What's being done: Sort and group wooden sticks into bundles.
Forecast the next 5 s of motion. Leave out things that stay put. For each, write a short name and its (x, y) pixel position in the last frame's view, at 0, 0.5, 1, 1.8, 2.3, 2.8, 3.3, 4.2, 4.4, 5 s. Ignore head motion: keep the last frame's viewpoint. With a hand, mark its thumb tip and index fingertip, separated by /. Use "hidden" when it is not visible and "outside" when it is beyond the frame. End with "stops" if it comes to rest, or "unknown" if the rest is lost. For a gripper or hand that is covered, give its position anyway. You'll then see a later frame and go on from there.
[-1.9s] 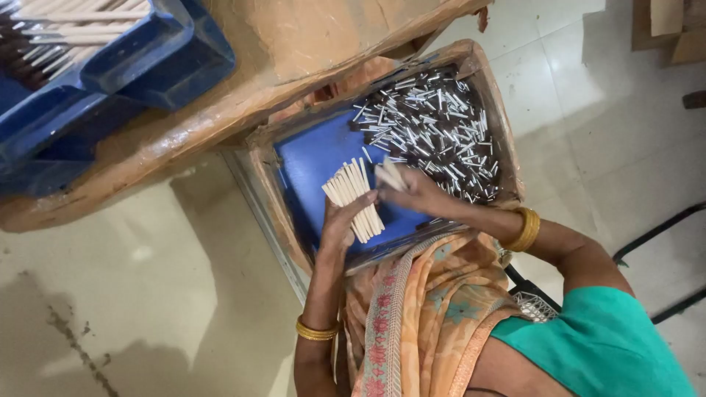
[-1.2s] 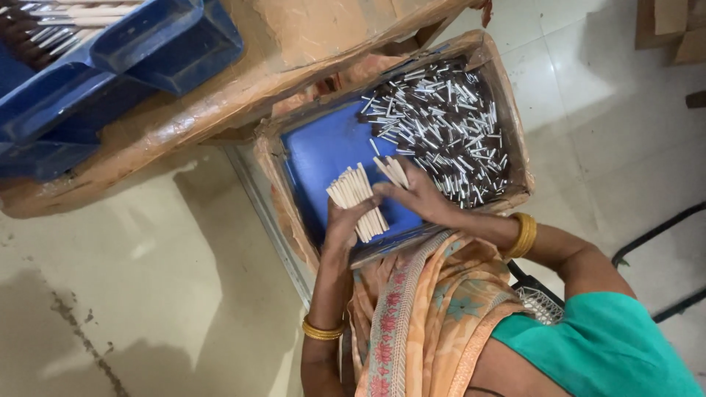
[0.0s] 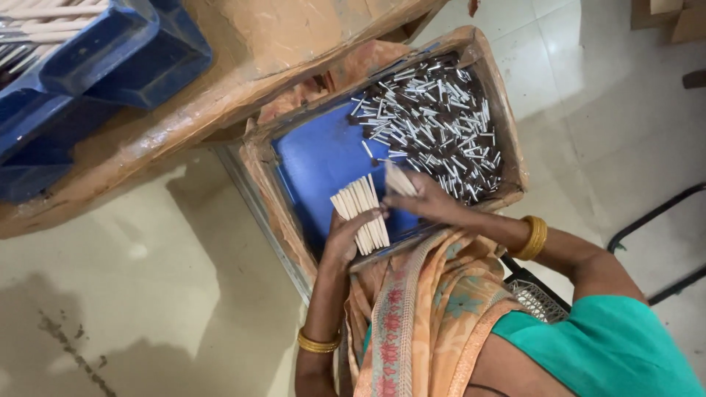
bundle of wooden sticks: (399, 182) (389, 177) (394, 175) (399, 227) (398, 178) (399, 232) (396, 179) (397, 236) (398, 233) (407, 219)
right hand: (390, 196)/(386, 183) (382, 189)/(387, 183) (379, 193)/(382, 191) (401, 217)/(379, 215) (380, 195)/(387, 198) (404, 217)/(381, 215) (382, 196)/(383, 191) (405, 221)/(375, 225) (404, 220)/(381, 219) (389, 205)/(378, 199)

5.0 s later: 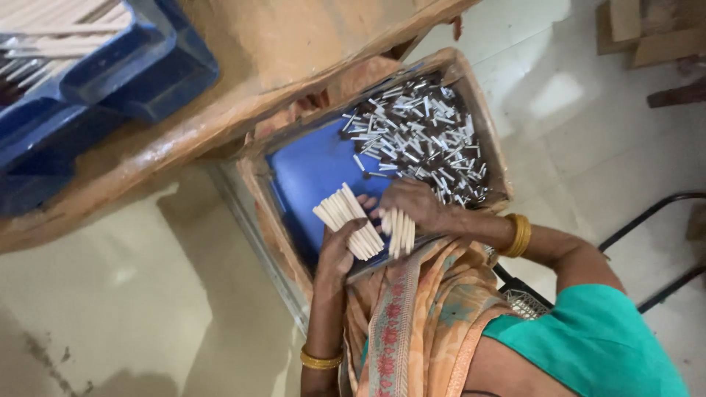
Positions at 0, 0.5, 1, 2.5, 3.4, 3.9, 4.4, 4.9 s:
bundle of wooden sticks: (399, 228) (393, 188) (396, 194) (398, 188) (396, 240) (380, 207) (377, 192) (386, 243)
left hand: (364, 222)/(363, 197) (380, 221)/(376, 198) (373, 228)/(374, 210) (379, 222)/(374, 193) (375, 229)/(375, 203) (366, 224)/(365, 202) (374, 224)/(371, 204) (370, 235)/(374, 199)
right hand: (382, 214)/(371, 208) (380, 204)/(378, 198) (389, 208)/(387, 203) (382, 202)/(377, 192) (387, 218)/(376, 213) (377, 206)/(372, 177) (372, 209)/(370, 194) (380, 227)/(370, 218)

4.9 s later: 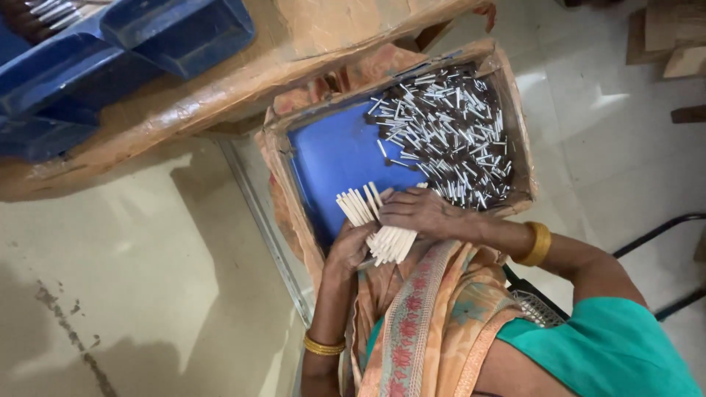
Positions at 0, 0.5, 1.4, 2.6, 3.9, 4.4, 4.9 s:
bundle of wooden sticks: (395, 238) (392, 188) (407, 215) (393, 190) (389, 209) (403, 185) (393, 51)
fanned bunch of wooden sticks: (360, 208) (363, 215) (358, 213) (372, 216) (364, 213) hidden hidden
left hand: (380, 229)/(386, 194) (382, 215)/(379, 192) (374, 214)/(381, 182) (382, 219)/(384, 200) (364, 201)/(377, 179) (362, 162)/(394, 160) (362, 107)/(350, 46)
right hand: (390, 222)/(381, 212) (386, 211)/(389, 197) (388, 228)/(387, 209) (385, 208)/(385, 186) (383, 214)/(384, 179) (374, 210)/(373, 189) (363, 90)/(366, 34)

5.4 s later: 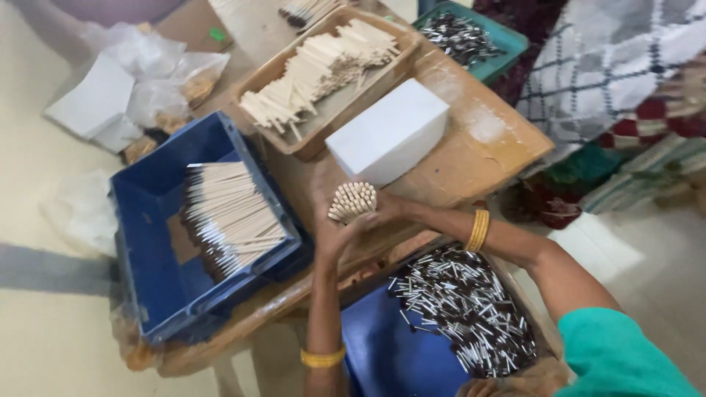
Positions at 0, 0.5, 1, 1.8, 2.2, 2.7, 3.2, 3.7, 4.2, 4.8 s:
bundle of wooden sticks: (354, 202) (347, 208) (333, 224) (415, 178) (428, 176) (450, 166) (446, 172) (457, 172) (443, 164) (426, 116)
white cardboard box cover: (388, 132) (388, 132) (388, 132) (388, 132) (367, 133) (358, 122) (359, 125) (366, 115) (349, 90) (278, 102)
left hand: (371, 214)/(342, 179) (364, 212)/(320, 180) (338, 213)/(310, 192) (370, 176)/(318, 139) (368, 186)/(336, 156) (377, 187)/(337, 156) (360, 168)/(331, 154) (387, 133)/(342, 118) (343, 97)/(307, 94) (259, 175)/(264, 151)
right hand: (358, 224)/(342, 193) (351, 246)/(335, 227) (362, 253)/(344, 211) (391, 173)/(400, 170) (408, 166)/(418, 166) (440, 145)/(448, 150) (428, 168)/(430, 161) (418, 192)/(401, 178) (395, 175)/(401, 158) (415, 100)/(424, 90)

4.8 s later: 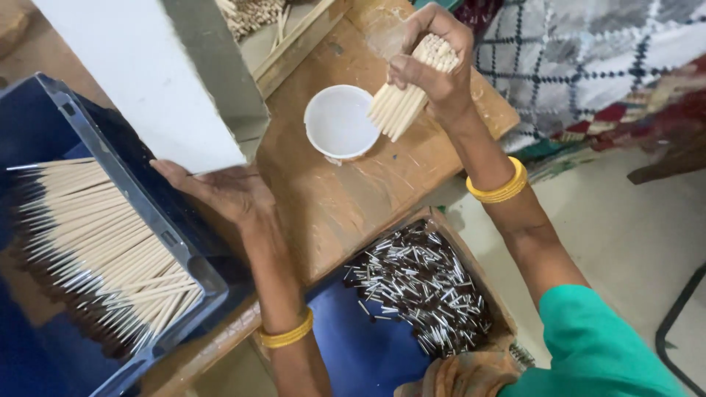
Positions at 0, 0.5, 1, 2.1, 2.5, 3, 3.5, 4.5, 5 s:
bundle of wooden sticks: (410, 88) (358, 101) (356, 103) (361, 98) (367, 88) (421, 87) (466, 87) (506, 92) (507, 122)
white cardboard box cover: (165, 77) (152, 103) (156, 99) (132, 130) (244, 116) (275, 115) (348, 117) (340, 112) (329, 180)
left hand: (161, 178)/(163, 133) (148, 197)/(150, 156) (157, 194)/(153, 156) (213, 230)/(149, 265) (232, 218)/(217, 194) (265, 212)/(236, 193) (365, 181)/(314, 151) (361, 173)/(303, 148) (388, 229)/(356, 218)
right hand: (395, 63)/(407, 46) (331, 103)/(343, 94) (325, 105)/(339, 101) (330, 94)/(346, 85) (342, 74)/(353, 72) unknown

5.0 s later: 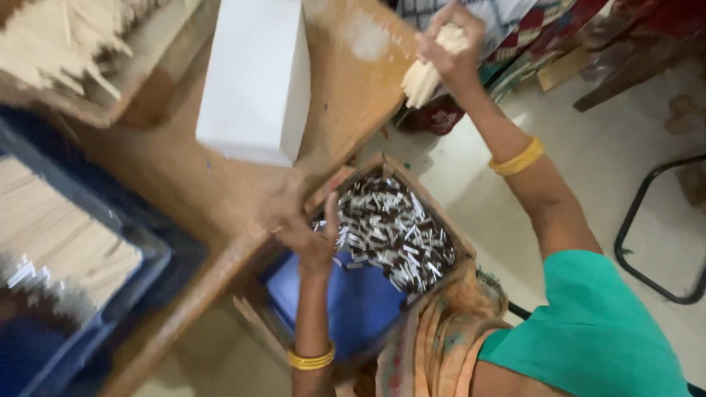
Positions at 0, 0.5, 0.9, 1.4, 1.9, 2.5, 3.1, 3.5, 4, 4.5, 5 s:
bundle of wooden sticks: (434, 65) (347, 276) (344, 309) (370, 301) (322, 290) (324, 303) (330, 304) (313, 312) (315, 318) (343, 308) (308, 324)
brush tip with metal ferrule: hidden hidden hidden hidden hidden (334, 251) (341, 254) (305, 270) (277, 304) hidden hidden
brush tip with metal ferrule: hidden hidden hidden hidden hidden hidden hidden hidden (328, 260) (338, 269) (291, 286)
left hand: (333, 194)/(295, 187) (359, 278)/(366, 263) (356, 301)/(350, 293) (396, 305)/(388, 288) (344, 287)/(333, 278) (347, 304)/(340, 293) (358, 307)/(349, 298) (333, 309)/(322, 302) (340, 315)/(331, 305) (350, 312)/(335, 299) (330, 314)/(310, 309)
right hand: (419, 36)/(431, 37) (364, 279)/(362, 274) (357, 256)/(341, 255) (368, 312)/(347, 298) (326, 223)/(320, 217) (336, 239)/(333, 241) (341, 252)/(341, 253) (346, 249)/(332, 248) (328, 251)/(327, 253) (334, 264)/(337, 263) (318, 238)/(308, 232)

